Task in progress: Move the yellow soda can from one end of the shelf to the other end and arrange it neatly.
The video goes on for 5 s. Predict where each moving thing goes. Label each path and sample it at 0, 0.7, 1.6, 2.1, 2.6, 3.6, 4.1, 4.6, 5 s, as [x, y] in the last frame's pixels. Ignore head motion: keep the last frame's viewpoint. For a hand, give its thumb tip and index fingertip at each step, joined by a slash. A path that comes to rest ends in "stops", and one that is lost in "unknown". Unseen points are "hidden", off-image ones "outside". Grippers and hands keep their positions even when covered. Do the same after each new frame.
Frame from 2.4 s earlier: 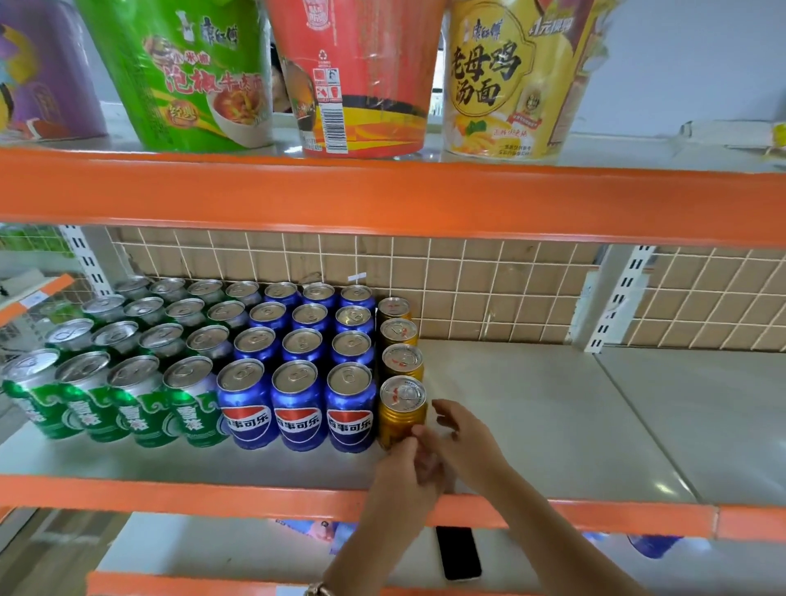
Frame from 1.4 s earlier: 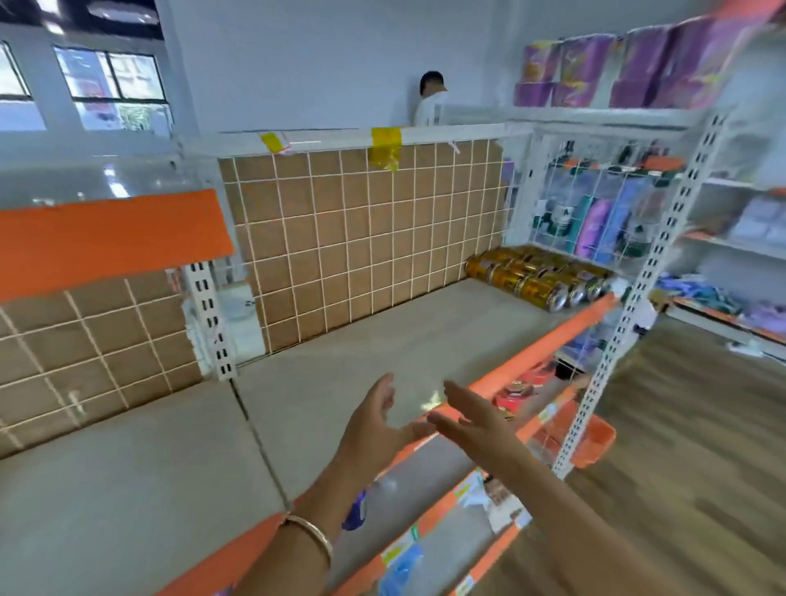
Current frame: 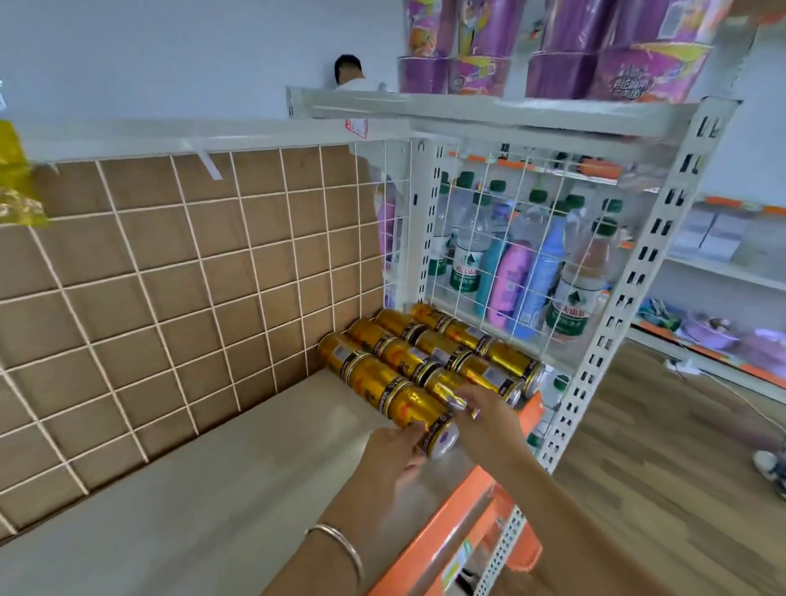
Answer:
yellow soda can: [421, 418] [449, 418] [422, 432] [425, 434] [427, 432] [435, 431] [399, 476] outside hidden
yellow soda can: [447, 390] [469, 394] [449, 411] [445, 414] [444, 412] [451, 397] [405, 421] [290, 538] outside
left hand: [423, 428]/[423, 443] [445, 416]/[408, 431] [408, 421]/[383, 433] [410, 427]/[397, 441] [410, 428]/[399, 439] [421, 433]/[402, 433] [364, 471]/[361, 468] outside/[250, 583] outside
right hand: [462, 408]/[452, 385] [447, 405]/[452, 382] [427, 412]/[432, 413] [423, 409]/[429, 378] [423, 415]/[432, 378] [427, 388]/[428, 395] [374, 408]/[368, 409] [264, 510]/[256, 522] outside

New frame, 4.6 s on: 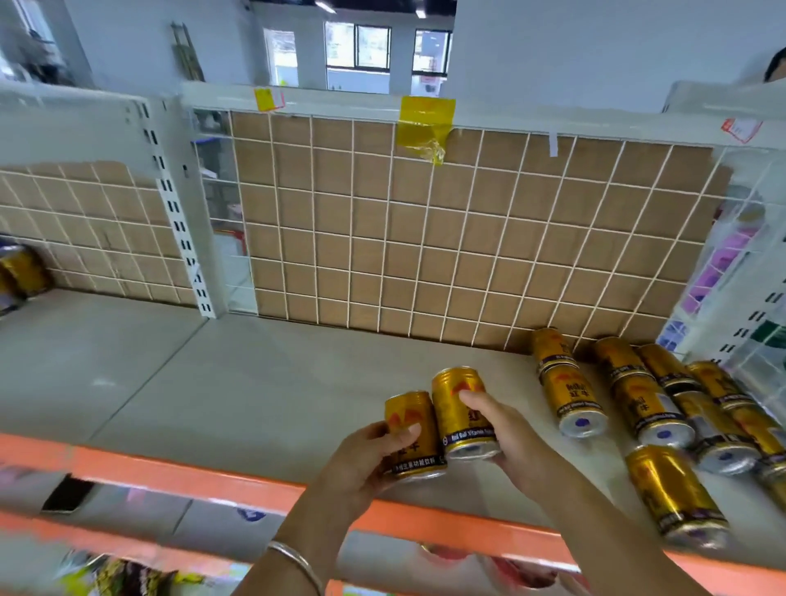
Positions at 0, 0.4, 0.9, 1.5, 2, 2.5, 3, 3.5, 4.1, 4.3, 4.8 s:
yellow soda can: [414, 435] [243, 425] [55, 405] outside outside outside outside outside outside [8, 297] [12, 296]
yellow soda can: [464, 413] [292, 399] [104, 378] [10, 324] outside [16, 306] [38, 285] [44, 274] [45, 266] stops
left hand: [423, 437]/[425, 431] [245, 431]/[254, 418] [48, 410]/[70, 385] outside outside outside outside outside outside outside outside
right hand: [456, 395]/[446, 402] [283, 392]/[291, 391] [94, 377]/[108, 370] outside/[22, 321] outside/[20, 303] [3, 333]/[36, 302] [27, 306]/[60, 286] [33, 293]/[67, 278] outside/[11, 300] outside/[21, 284] [8, 319]/[42, 289]

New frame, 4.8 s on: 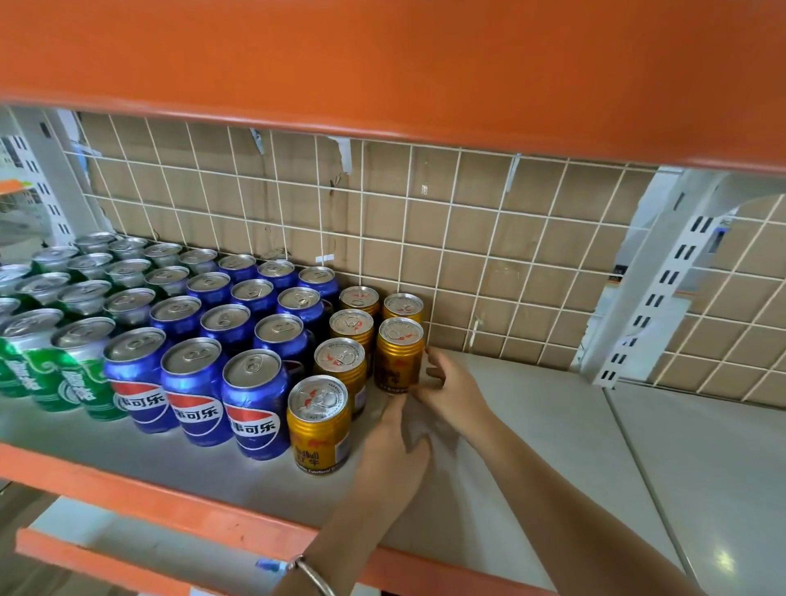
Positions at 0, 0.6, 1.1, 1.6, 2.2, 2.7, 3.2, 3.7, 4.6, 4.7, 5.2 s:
left hand: [422, 427]/[403, 380] [641, 490]/[631, 441] outside outside outside outside outside outside outside outside outside
right hand: [407, 387]/[420, 344] [625, 464]/[610, 432] outside outside outside outside outside outside outside outside outside

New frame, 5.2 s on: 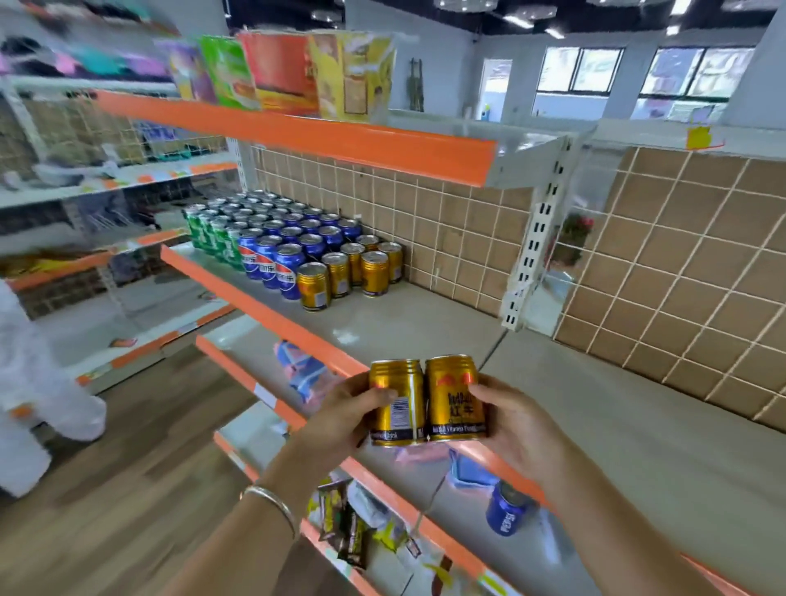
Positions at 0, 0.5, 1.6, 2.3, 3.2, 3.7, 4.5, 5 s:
yellow soda can: [397, 402] [309, 360] [329, 303] [328, 301] [334, 294] [335, 295] [331, 293] hidden
yellow soda can: [454, 397] [356, 351] [351, 277] [350, 271] [350, 271] [350, 271] [350, 271] hidden
left hand: [402, 401]/[405, 386] [308, 358]/[318, 346] [327, 314]/[340, 292] [328, 317]/[329, 288] [313, 323]/[327, 306] [311, 322]/[330, 309] [412, 351]/[438, 335] [550, 432]/[593, 402]
right hand: [459, 393]/[438, 379] [349, 341]/[345, 341] [339, 290]/[359, 271] [348, 290]/[369, 278] [321, 309]/[345, 287] [329, 317]/[343, 286] [413, 366]/[425, 354] [559, 446]/[606, 440]

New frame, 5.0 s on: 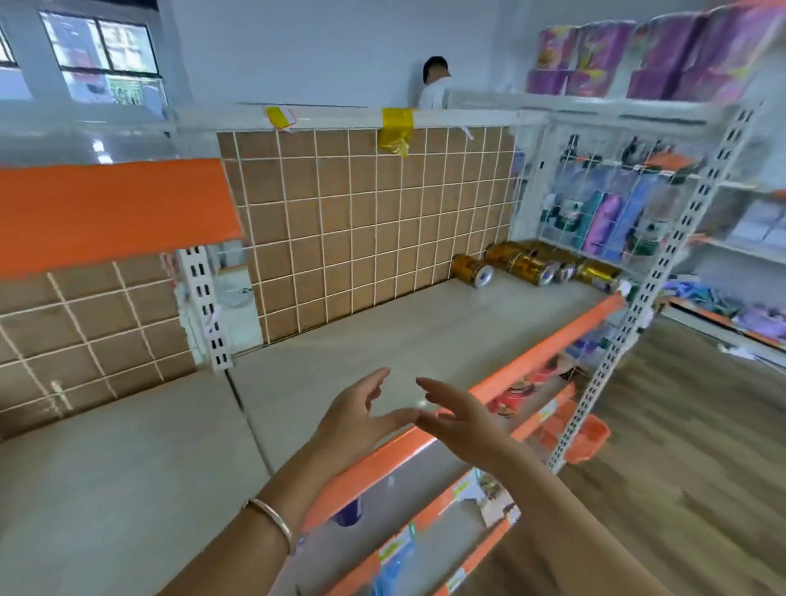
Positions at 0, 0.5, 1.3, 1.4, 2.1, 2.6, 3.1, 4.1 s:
yellow soda can: [502, 256] [502, 256] [502, 256] [502, 256] [504, 252] [498, 267] [490, 267] [492, 262]
yellow soda can: [534, 269] [534, 269] [534, 269] [534, 269] [534, 269] [534, 269] [534, 269] [549, 299]
left hand: [422, 409]/[389, 361] [510, 357]/[477, 333] [498, 279]/[483, 284] [492, 273]/[479, 281] [490, 259]/[477, 271] [494, 265]/[480, 275] [493, 260]/[470, 275] [484, 262]/[468, 278]
right hand: [407, 412]/[413, 377] [502, 360]/[501, 344] [504, 287]/[498, 281] [507, 280]/[502, 274] [502, 248]/[505, 251] [498, 266]/[495, 267] [486, 261]/[484, 264] [554, 290]/[528, 284]

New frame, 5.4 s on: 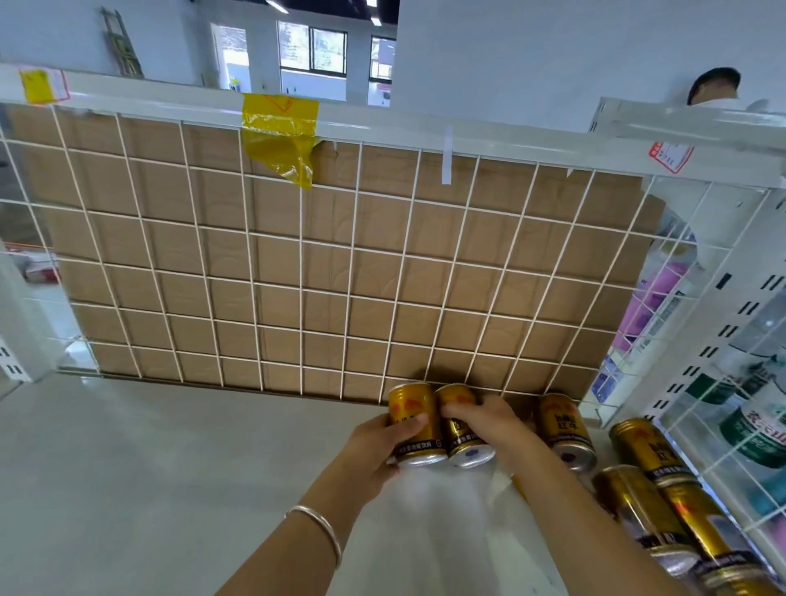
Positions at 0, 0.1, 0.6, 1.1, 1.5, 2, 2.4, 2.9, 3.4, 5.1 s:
yellow soda can: [416, 423] [402, 420] [258, 446] outside outside outside outside outside outside outside
yellow soda can: [464, 425] [452, 428] [324, 445] outside outside outside outside outside outside outside
left hand: [429, 422]/[421, 420] [415, 425]/[409, 413] [269, 446]/[271, 434] outside outside outside outside outside outside unknown
right hand: [435, 409]/[462, 412] [421, 410]/[444, 416] [315, 432]/[304, 423] outside outside outside outside outside outside outside

